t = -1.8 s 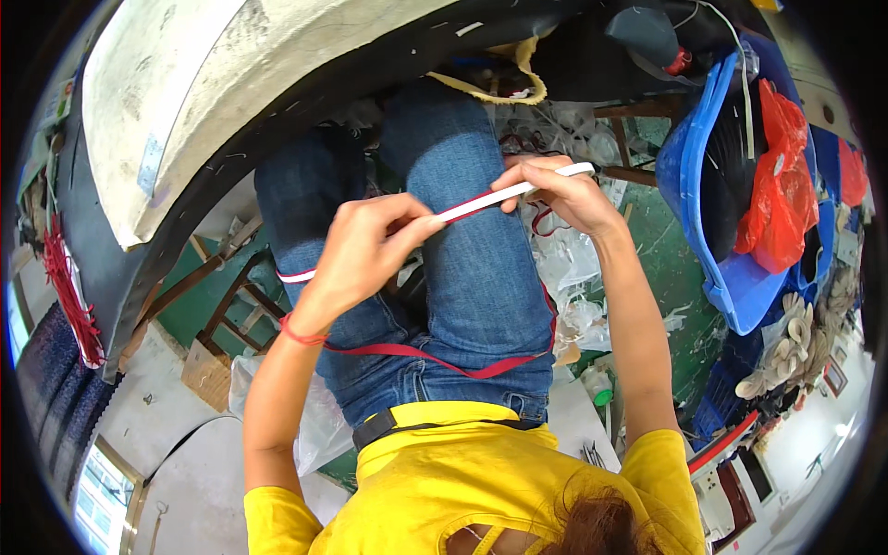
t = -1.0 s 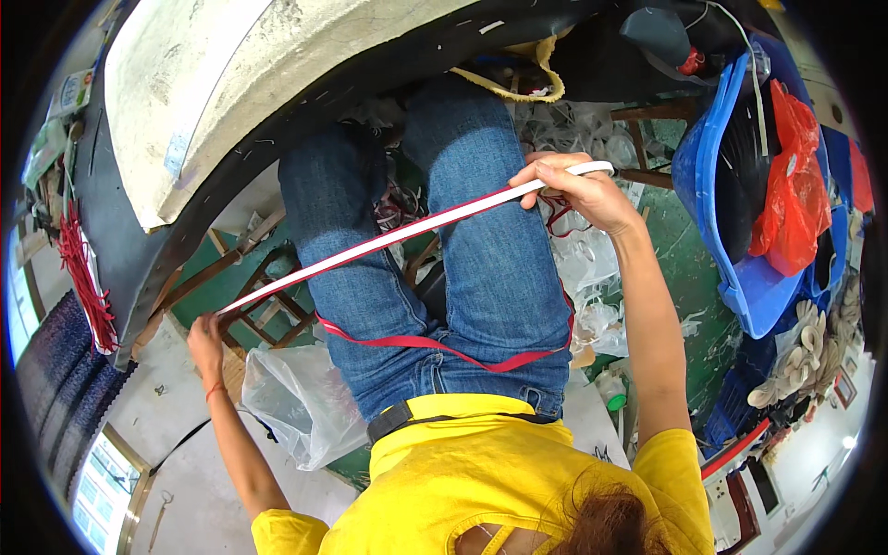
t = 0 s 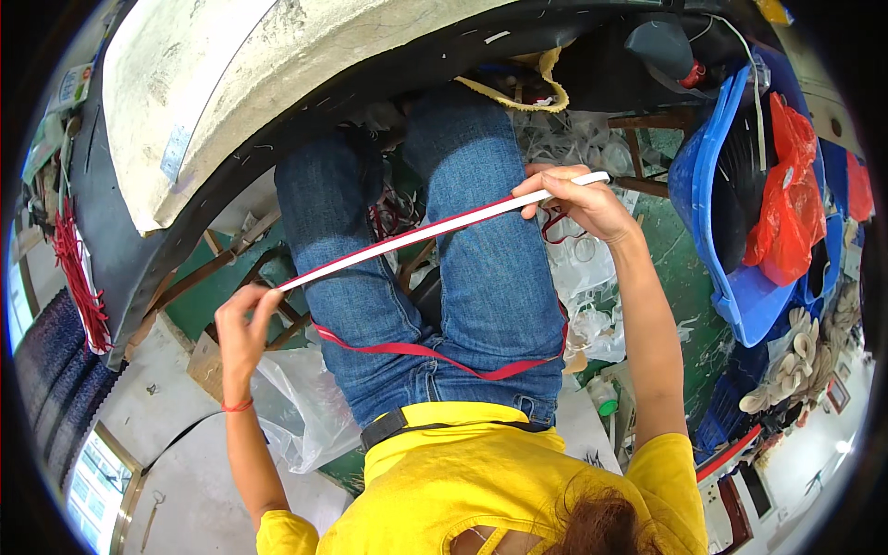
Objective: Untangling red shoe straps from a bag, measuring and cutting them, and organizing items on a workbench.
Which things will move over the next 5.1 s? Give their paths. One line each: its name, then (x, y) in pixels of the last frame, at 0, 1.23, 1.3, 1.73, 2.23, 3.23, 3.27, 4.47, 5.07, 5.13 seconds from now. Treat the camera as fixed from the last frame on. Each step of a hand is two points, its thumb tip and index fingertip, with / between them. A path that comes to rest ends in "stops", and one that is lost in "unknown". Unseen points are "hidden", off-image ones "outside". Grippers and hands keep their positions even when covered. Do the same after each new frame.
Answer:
long red strap: (409, 234) (420, 236) (405, 239) (388, 247) (486, 211) (427, 233) (443, 229) (428, 237) (642, 265) (597, 308)
thin white tape roll: (587, 179) (586, 178) (587, 179) (585, 176) (589, 175) (588, 181) (589, 182) (587, 203) (716, 356) (717, 306)
left hand: (273, 295)/(268, 300) (304, 281)/(297, 285) (281, 288)/(275, 293) (235, 298)/(228, 289) (457, 224)/(444, 233) (308, 249)/(300, 237) (366, 226)/(358, 216) (335, 276)/(325, 285) (636, 349)/(598, 346) (620, 287)/(586, 289)
right hand: (543, 181)/(515, 191) (543, 179)/(513, 194) (543, 179)/(513, 193) (537, 179)/(513, 192) (544, 173)/(517, 191) (543, 171)/(519, 193) (549, 168)/(522, 192) (526, 211)/(531, 206) (642, 305)/(653, 292) (635, 278)/(645, 268)

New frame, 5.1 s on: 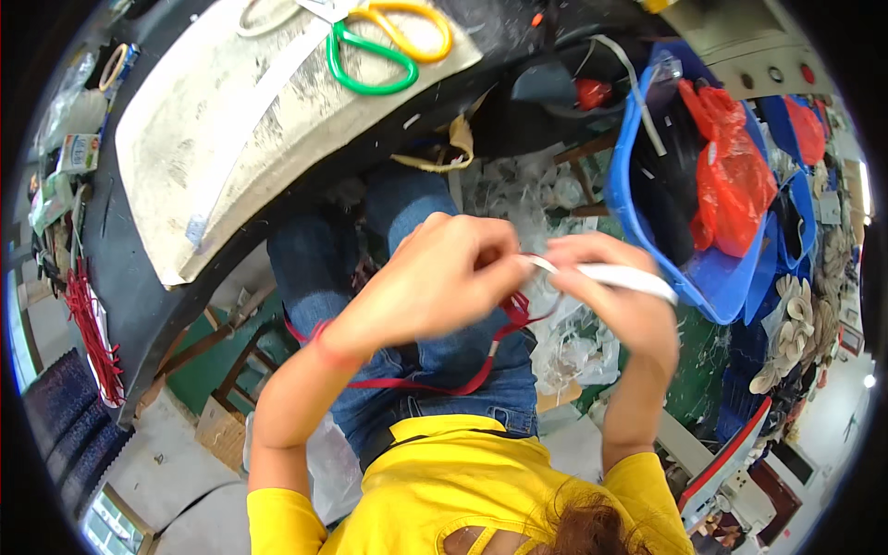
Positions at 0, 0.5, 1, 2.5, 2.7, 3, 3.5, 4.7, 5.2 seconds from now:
long red strap: (516, 305) (506, 297) (600, 258) (690, 108) (745, 518) (302, 370) (460, 281) (500, 332) (451, 276)
thin white tape roll: (627, 280) (652, 237) hidden hidden hidden (631, 233) (563, 298) (571, 398) (523, 279)
left hand: (523, 282)/(502, 292) (513, 240)/(490, 250) (534, 260)/(533, 250) (730, 318)/(780, 192) (366, 340)/(146, 199) (128, 423)/(97, 393) (453, 302)/(442, 274) (538, 297)/(532, 331) (436, 278)/(418, 294)
right hand: (546, 277)/(555, 268) (533, 255)/(560, 222) unknown

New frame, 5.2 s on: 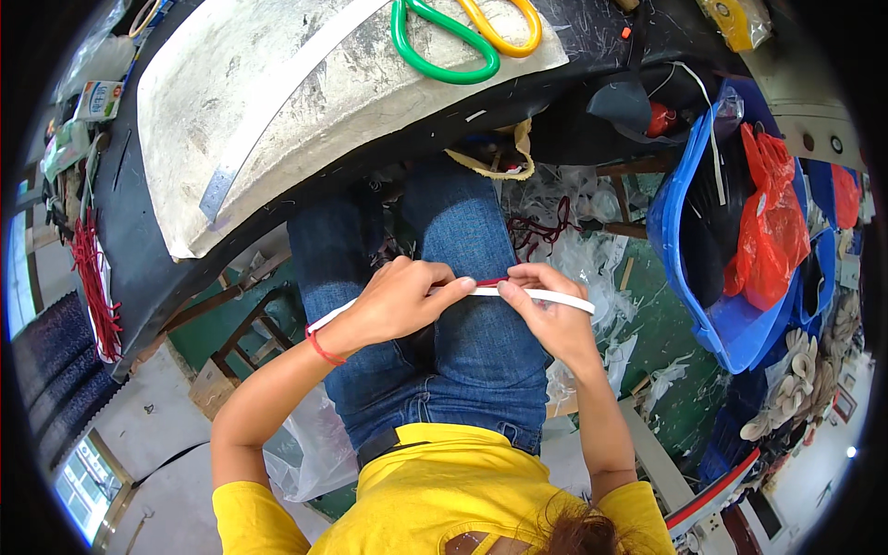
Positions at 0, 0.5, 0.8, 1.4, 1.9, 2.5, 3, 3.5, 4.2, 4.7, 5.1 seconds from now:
long red strap: (486, 284) (467, 287) (484, 285) (422, 299) (376, 311) (474, 287) (413, 305) (415, 304) (347, 309) (365, 298) (418, 327)
thin white tape roll: (561, 301) (548, 296) (564, 280) (562, 269) (556, 265) (565, 264) (557, 265) (553, 298) (574, 304) hidden hidden
left hand: (471, 286)/(446, 297) (445, 288)/(435, 300) (468, 290)/(456, 296) (331, 316)/(323, 323) (225, 341)/(223, 341) (447, 300)/(430, 308) (318, 333)/(309, 340) (327, 336)/(321, 336) (518, 274)/(521, 269) (550, 277)/(551, 275) (380, 209)/(363, 181)
right hand: (503, 289)/(512, 279) (492, 286)/(501, 280) (517, 270)/(502, 280) (525, 264)/(504, 277) (518, 263)/(497, 273) (527, 263)/(506, 274) (519, 270)/(500, 277) (510, 276)/(513, 274) (535, 269)/(536, 268) (571, 257)/(548, 260) (589, 361)/(604, 338)

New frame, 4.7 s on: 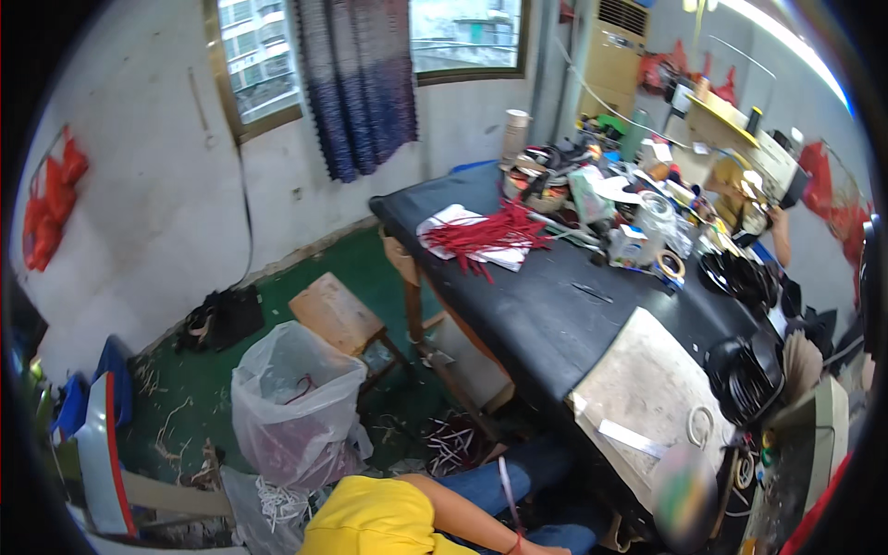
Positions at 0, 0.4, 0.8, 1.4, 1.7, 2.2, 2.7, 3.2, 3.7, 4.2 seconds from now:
long red strap: (508, 493) (522, 535) (522, 535) (522, 535) (522, 535) (522, 535) (522, 535) (522, 535) (538, 552) (537, 553)
thicker white tape roll: (699, 426) (699, 426) (701, 427) (682, 468) (661, 513) (669, 509) (641, 541) outside outside outside
left hand: outside (628, 510)/(637, 500) (679, 425)/(687, 421) (645, 470)/(665, 471) (658, 489)/(675, 478) (649, 490)/(661, 484) (628, 513)/(638, 507) (588, 509)/(591, 506) (530, 538)/(526, 537) outside/(527, 552)
right hand: outside outside (651, 527)/(671, 521) (692, 478)/(690, 469) (681, 518)/(681, 507) (643, 531)/(666, 533) (633, 514)/(665, 500) (597, 553)/(604, 554) outside outside

